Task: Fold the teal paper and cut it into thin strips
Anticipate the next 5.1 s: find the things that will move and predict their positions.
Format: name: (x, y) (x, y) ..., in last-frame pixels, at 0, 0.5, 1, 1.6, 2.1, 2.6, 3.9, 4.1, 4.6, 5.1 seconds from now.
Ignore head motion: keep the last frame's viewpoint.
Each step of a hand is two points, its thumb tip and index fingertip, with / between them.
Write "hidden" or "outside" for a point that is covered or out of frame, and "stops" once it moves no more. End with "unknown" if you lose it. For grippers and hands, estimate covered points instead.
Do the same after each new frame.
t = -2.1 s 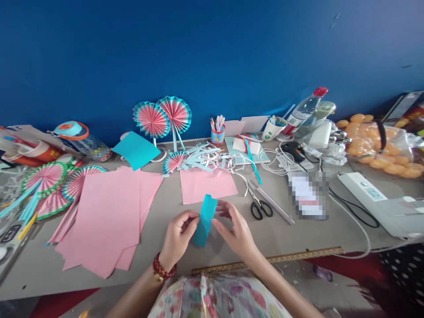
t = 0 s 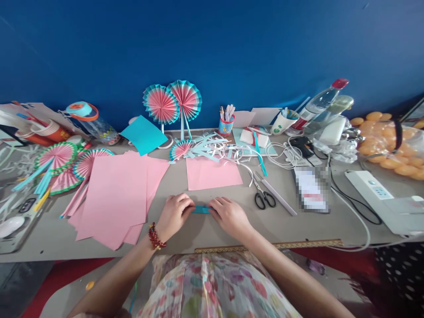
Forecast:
folded teal paper: (201, 210) (199, 209) (200, 207) (201, 213) (201, 214) (201, 214) (213, 211) stops
left hand: (194, 206)/(194, 209) (194, 204)/(192, 207) (194, 203)/(193, 204) (194, 211)/(193, 215) (194, 210)/(193, 214) (194, 211)/(193, 216) (193, 215)/(206, 213) (195, 215)/(206, 213) stops
right hand: (211, 209)/(210, 209) (209, 206)/(210, 207) (209, 206)/(210, 207) (211, 211)/(212, 210) (209, 211)/(211, 210) (210, 210)/(212, 210) (227, 205)/(226, 207) (228, 204)/(227, 207) stops

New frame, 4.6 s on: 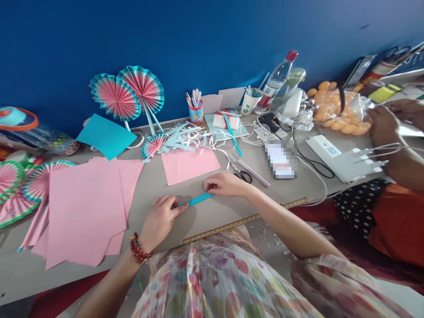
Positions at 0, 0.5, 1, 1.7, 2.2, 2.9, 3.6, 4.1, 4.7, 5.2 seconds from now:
folded teal paper: (197, 200) (196, 200) (197, 200) (196, 201) (196, 201) (197, 201) (198, 201) (196, 201) (193, 197) (187, 184)
left hand: (179, 209)/(189, 205) (179, 209)/(189, 205) (178, 209)/(188, 205) (182, 210)/(189, 205) (181, 210)/(189, 205) (185, 210)/(189, 207) (188, 210)/(189, 210) (190, 208)/(190, 205) (185, 201)/(188, 203) (177, 186)/(177, 188)
right hand: (211, 191)/(208, 192) (211, 191)/(209, 193) (212, 191)/(209, 193) (213, 193)/(210, 196) (212, 193)/(208, 197) (211, 198)/(208, 199) (208, 199)/(210, 200) (203, 200)/(205, 203) (198, 198)/(199, 198) (194, 184)/(196, 186)

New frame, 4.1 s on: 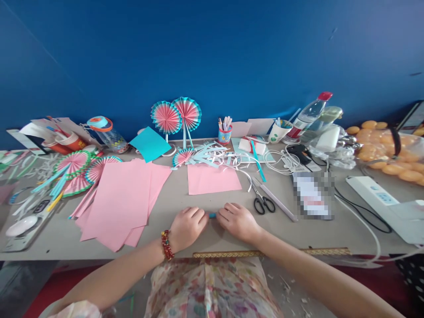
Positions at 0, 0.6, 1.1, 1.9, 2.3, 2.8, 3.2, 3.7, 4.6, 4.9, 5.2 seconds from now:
folded teal paper: (213, 216) (211, 210) (208, 196) (208, 195) (207, 196) (208, 197) stops
left hand: (206, 221)/(207, 219) (203, 212)/(205, 215) (199, 195)/(198, 197) (198, 191)/(198, 198) (202, 194)/(201, 198) (203, 195)/(203, 200) (199, 190)/(206, 198) (206, 198)/(207, 199) (203, 199)/(203, 203) stops
right hand: (220, 216)/(222, 220) (216, 212)/(217, 213) (214, 197)/(216, 201) (214, 197)/(216, 202) (212, 198)/(214, 202) (213, 197)/(212, 200) (213, 197)/(213, 201) (212, 199)/(211, 202) (213, 201)/(213, 201) stops

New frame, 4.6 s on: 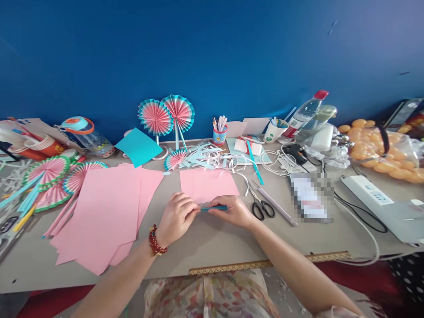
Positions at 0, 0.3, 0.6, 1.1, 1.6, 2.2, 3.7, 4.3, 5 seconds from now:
folded teal paper: (207, 208) (206, 208) (205, 208) (205, 205) (205, 204) (205, 208) (193, 201) (194, 202) (199, 206)
left hand: (198, 208)/(198, 213) (197, 207)/(198, 213) (197, 207)/(198, 212) (194, 204)/(195, 209) (194, 203)/(194, 209) (202, 209)/(202, 210) (184, 197)/(186, 202) (193, 199)/(191, 208) (197, 202)/(195, 212)
right hand: (209, 211)/(209, 209) (210, 208)/(210, 208) (210, 209)/(211, 210) (213, 205)/(212, 207) (215, 200)/(211, 204) (209, 207)/(206, 209) (208, 212)/(211, 213) (206, 212)/(204, 210) (207, 209)/(209, 215)

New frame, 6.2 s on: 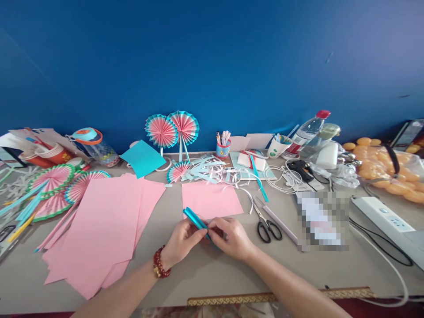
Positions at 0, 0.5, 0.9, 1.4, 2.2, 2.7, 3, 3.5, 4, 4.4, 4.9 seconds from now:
folded teal paper: (200, 224) (204, 228) (204, 228) (203, 223) (203, 223) (204, 222) (207, 233) (207, 235) (202, 229) (200, 219) (189, 209)
left hand: (208, 230)/(207, 228) (205, 228)/(204, 230) (205, 228)/(204, 230) (205, 226)/(206, 230) (194, 216)/(193, 224) (191, 218)/(191, 218) (187, 224)/(193, 230) (192, 230)/(193, 229) (209, 237)/(209, 232) (211, 236)/(208, 240) (204, 229)/(203, 234)
right hand: (212, 231)/(212, 234) (212, 222)/(214, 228) (212, 221)/(214, 228) (208, 227)/(211, 227) (208, 225)/(212, 231) (215, 220)/(212, 218) (228, 239)/(217, 232) (224, 238)/(220, 232) (219, 239)/(215, 245) (212, 247)/(214, 255) (271, 235)/(273, 232)

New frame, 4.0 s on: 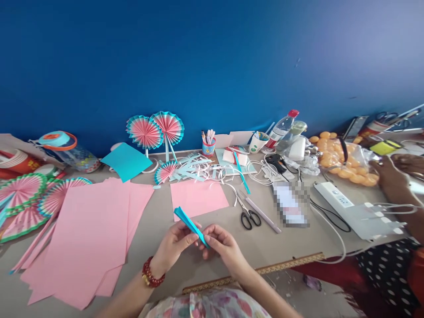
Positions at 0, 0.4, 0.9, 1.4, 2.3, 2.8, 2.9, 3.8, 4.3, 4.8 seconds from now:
folded teal paper: (191, 226) (190, 218) (179, 210) (176, 204) (178, 209) (177, 211) (178, 211) (181, 216) (184, 223) (186, 227)
black-handled scissors: (246, 213) (246, 213) (247, 215) (261, 240) (210, 221) (203, 227) stops
left hand: (199, 233)/(199, 228) (200, 232)/(198, 235) (194, 227)/(193, 231) (188, 220)/(188, 225) (193, 226)/(193, 232) (183, 219)/(182, 230) (179, 214)/(179, 221) (182, 216)/(182, 217) (175, 209)/(177, 213) (174, 208)/(174, 210)
right hand: (208, 234)/(205, 238) (202, 241)/(204, 247) (252, 222)/(254, 219) (269, 247)/(262, 245) (199, 240)/(205, 229) (197, 236)/(203, 230) (198, 237)/(203, 231) (193, 234)/(201, 224) (198, 236)/(203, 227) (194, 241)/(203, 232)

